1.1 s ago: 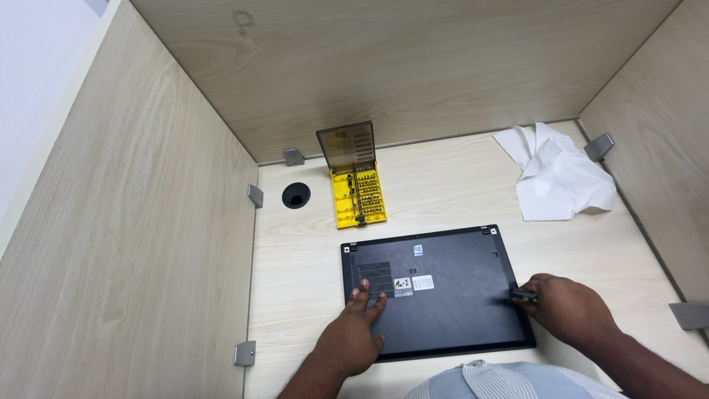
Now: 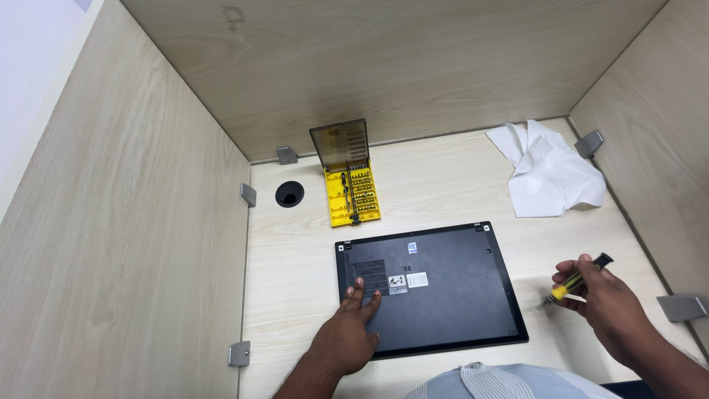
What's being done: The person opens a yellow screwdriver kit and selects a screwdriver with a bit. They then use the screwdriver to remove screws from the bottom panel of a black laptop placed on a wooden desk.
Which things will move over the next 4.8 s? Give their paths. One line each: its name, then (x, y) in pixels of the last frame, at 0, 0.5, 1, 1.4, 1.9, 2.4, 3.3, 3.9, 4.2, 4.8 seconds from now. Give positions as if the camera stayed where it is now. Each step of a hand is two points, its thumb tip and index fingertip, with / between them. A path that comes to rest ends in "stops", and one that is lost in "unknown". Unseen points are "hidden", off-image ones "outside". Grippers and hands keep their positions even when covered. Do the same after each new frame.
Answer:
yellow and black screwdriver: (575, 279) (564, 281) (564, 307) (566, 308) (556, 302) (553, 311) (548, 314) (540, 304) (533, 302) (527, 302)
left hand: (376, 339)/(376, 295) (480, 293)/(469, 285) (517, 322)/(507, 325) (516, 314)/(510, 319) (500, 312)/(499, 320) (495, 317)/(488, 318) (489, 318)/(487, 317) (486, 318)/(481, 319) stops
right hand: (588, 257)/(561, 277) (594, 261)/(549, 279) (583, 285)/(545, 300) (567, 296)/(545, 303) (543, 308)/(523, 308) (533, 310)/(515, 312) (525, 305)/(505, 318) (519, 300)/(507, 311) (517, 302)/(501, 304) (511, 300)/(499, 309)

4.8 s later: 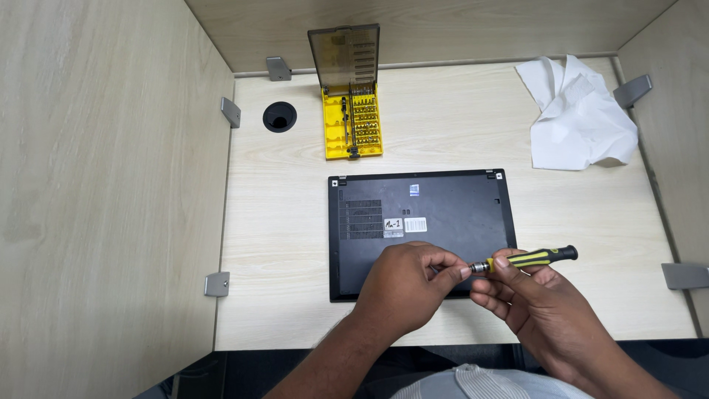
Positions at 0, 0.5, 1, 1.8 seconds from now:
yellow and black screwdriver: (521, 260) (516, 264) (522, 259) (559, 241)
left hand: (469, 271)/(462, 274) (458, 276)/(455, 276) (423, 277)/(410, 257) (369, 305)/(370, 237)
right hand: (502, 257)/(487, 265) (497, 265)/(484, 263) (503, 261)/(494, 261) (535, 241)/(528, 243)

